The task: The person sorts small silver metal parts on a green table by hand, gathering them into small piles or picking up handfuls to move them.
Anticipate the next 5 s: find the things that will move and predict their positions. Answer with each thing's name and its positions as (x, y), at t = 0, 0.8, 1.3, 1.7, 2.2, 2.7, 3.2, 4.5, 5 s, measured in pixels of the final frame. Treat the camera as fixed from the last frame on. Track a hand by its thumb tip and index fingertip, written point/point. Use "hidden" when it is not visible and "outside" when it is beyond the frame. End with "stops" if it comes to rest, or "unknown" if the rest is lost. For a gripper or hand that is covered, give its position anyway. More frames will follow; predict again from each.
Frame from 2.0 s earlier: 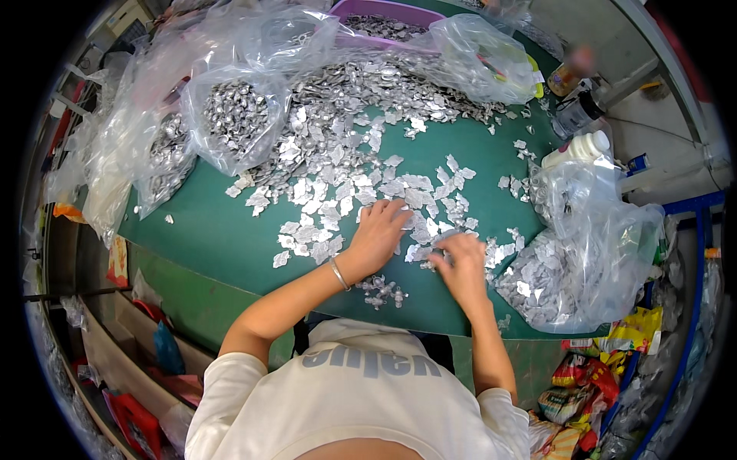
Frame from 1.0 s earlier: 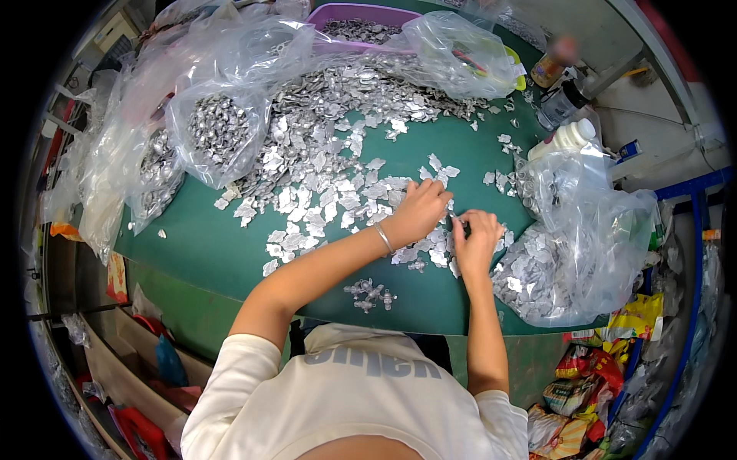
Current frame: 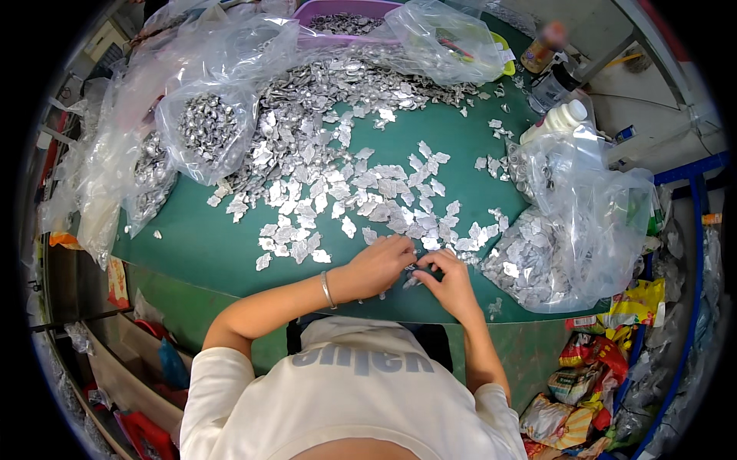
handful of small silver metal parts: (354, 282) (354, 282) (354, 282) (354, 282) (354, 282) (354, 282) (354, 282) (339, 341) (321, 344)
left hand: (393, 271)/(412, 261) (406, 293)/(416, 283) (408, 295)/(417, 286) (404, 293)/(410, 287) (409, 281)/(421, 266) (404, 292)/(420, 280) (351, 325)/(367, 328) (368, 302)/(387, 308) (352, 297)/(368, 306)
right hand: (415, 276)/(421, 266) (434, 282)/(437, 277) (487, 230)/(495, 218) (488, 210)/(501, 208) (420, 288)/(426, 273) (409, 305)/(428, 273) (398, 306)/(406, 272) (350, 292)/(346, 267) (357, 347)/(347, 339)

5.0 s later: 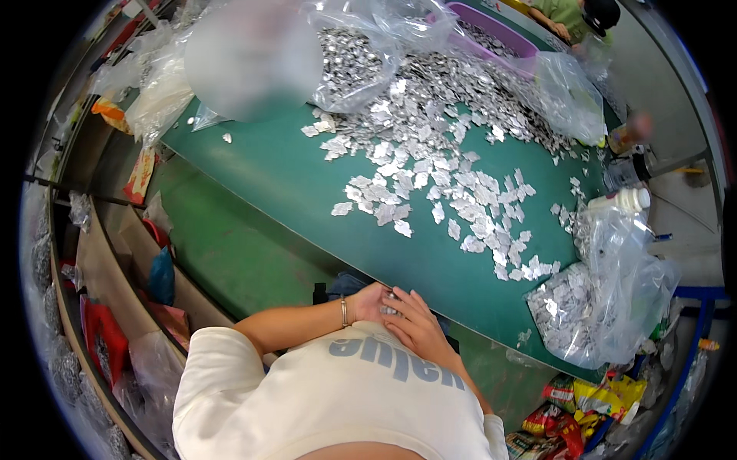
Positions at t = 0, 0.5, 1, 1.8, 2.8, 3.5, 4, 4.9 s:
handful of small silver metal parts: (390, 307) (352, 296) (332, 230) (520, 124) hidden hidden hidden hidden
left hand: (396, 280)/(408, 294) (372, 272)/(381, 284) (339, 205)/(350, 210) (515, 106)/(525, 113) (444, 173)/(454, 168) (399, 188)/(408, 172) (405, 115)/(405, 90) (420, 125)/(412, 101)
right hand: (390, 328)/(385, 317) (423, 300)/(420, 295) (421, 278)/(417, 274) (440, 267)/(437, 260) (552, 196)/(548, 188) (584, 113)/(573, 104) (438, 120)/(450, 104) (426, 116)/(429, 101)

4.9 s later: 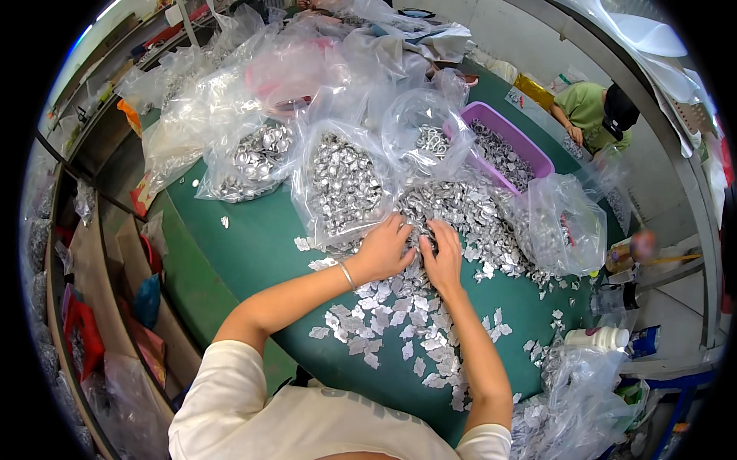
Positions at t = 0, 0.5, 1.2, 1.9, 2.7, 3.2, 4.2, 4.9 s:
bunch of flat silver metal pieces: (418, 237) (417, 249) (431, 322) (426, 332) (450, 363) (448, 359) (453, 365) (453, 365)
left hand: (411, 250)/(408, 223) (409, 272)/(412, 241) (414, 343)/(435, 326) (407, 355)/(420, 328) (423, 341)/(441, 328) (437, 326)/(437, 320) (410, 373)/(426, 363) (424, 392)/(432, 385)
right hand: (420, 240)/(426, 223) (413, 253)/(422, 232) (427, 332)/(433, 311) (422, 344)/(431, 323) (477, 370)/(483, 363) (434, 391)/(443, 372) (445, 384)/(453, 377) (425, 401)/(432, 393)

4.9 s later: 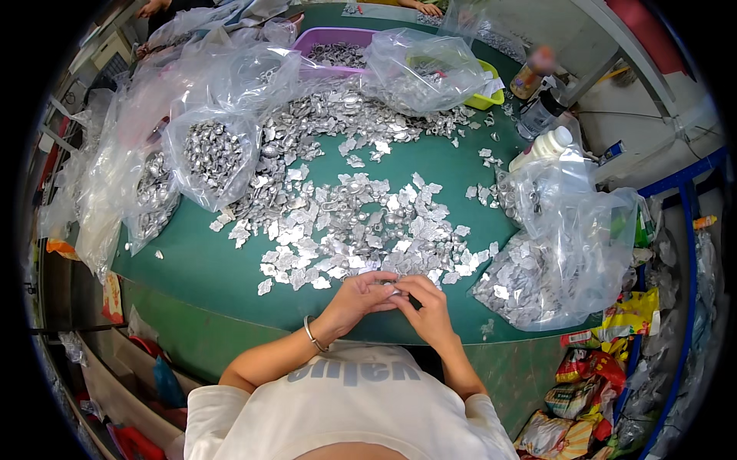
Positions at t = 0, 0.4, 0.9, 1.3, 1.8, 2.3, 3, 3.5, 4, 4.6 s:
bunch of flat silver metal pieces: (394, 242) (394, 242) (366, 231) (362, 238) hidden hidden hidden hidden hidden hidden
small silver metal piece: (394, 289) (538, 203) hidden hidden hidden hidden hidden hidden hidden hidden
left hand: (389, 287)/(397, 278) (385, 285)/(393, 278) (355, 285)/(363, 259) (311, 286)/(328, 262) (312, 282)/(323, 253) (352, 263)/(367, 242) (226, 314)/(222, 285) (308, 247)/(316, 231) (339, 217)/(345, 203) (328, 238)/(334, 225)
right hand: (397, 296)/(398, 284) (533, 208)/(539, 205) (371, 288)/(366, 256) (418, 240)/(423, 214) (370, 293)/(364, 276) (397, 243)/(399, 240) (517, 207)/(523, 201) (338, 270)/(339, 236) (357, 214)/(358, 194) (362, 210)/(355, 194)

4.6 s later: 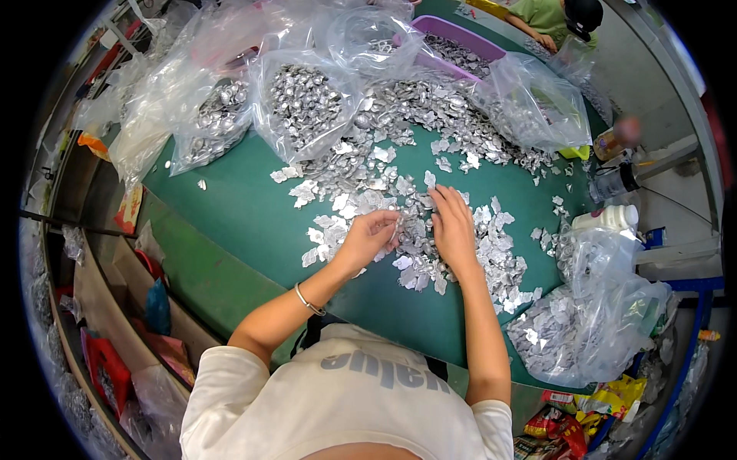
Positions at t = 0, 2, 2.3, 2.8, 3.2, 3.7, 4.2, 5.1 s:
silver metal ring parts: hidden hidden hidden (448, 235) (447, 229) (421, 241) (435, 271) hidden
left hand: (394, 229)/(403, 219) (387, 258)/(395, 245) (404, 258)/(408, 247) (440, 240)/(441, 224) (435, 233)/(440, 224) (424, 234)/(435, 225) (436, 262)/(449, 259) (395, 253)/(409, 230)
right hand: (434, 214)/(434, 197) (456, 280)/(481, 260) (436, 308)/(453, 286) (502, 281)/(515, 271) (478, 289)/(488, 276) (485, 290)/(491, 280) (426, 281)/(437, 261) (409, 297)/(418, 268)

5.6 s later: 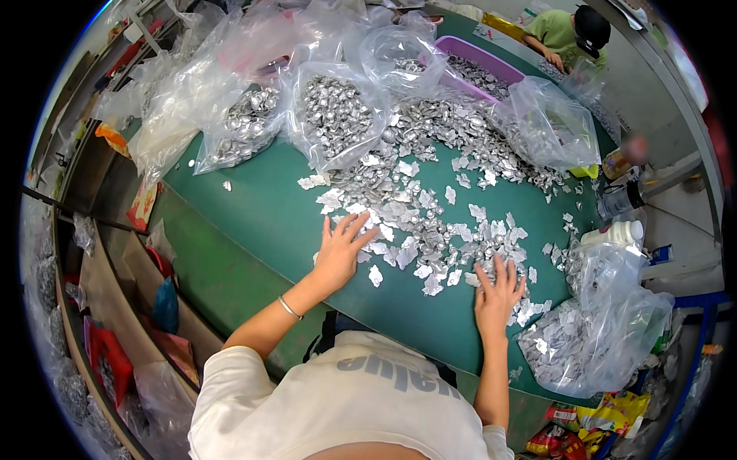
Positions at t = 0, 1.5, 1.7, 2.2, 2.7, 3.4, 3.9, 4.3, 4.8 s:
left hand: (351, 247)/(377, 230) (428, 303)/(443, 287) (416, 275)/(430, 260) (408, 296)/(418, 284) (414, 319)/(424, 308) (414, 318)/(426, 300) (404, 315)/(416, 309) (400, 321)/(419, 317) (404, 325)/(422, 320)
right hand: (482, 288)/(477, 267) (443, 300)/(450, 281) (437, 313)/(445, 294) (424, 304)/(440, 278) (460, 276)/(469, 258) (447, 310)/(456, 290) (421, 323)/(428, 306) (445, 321)/(468, 304) (466, 320)/(475, 317)

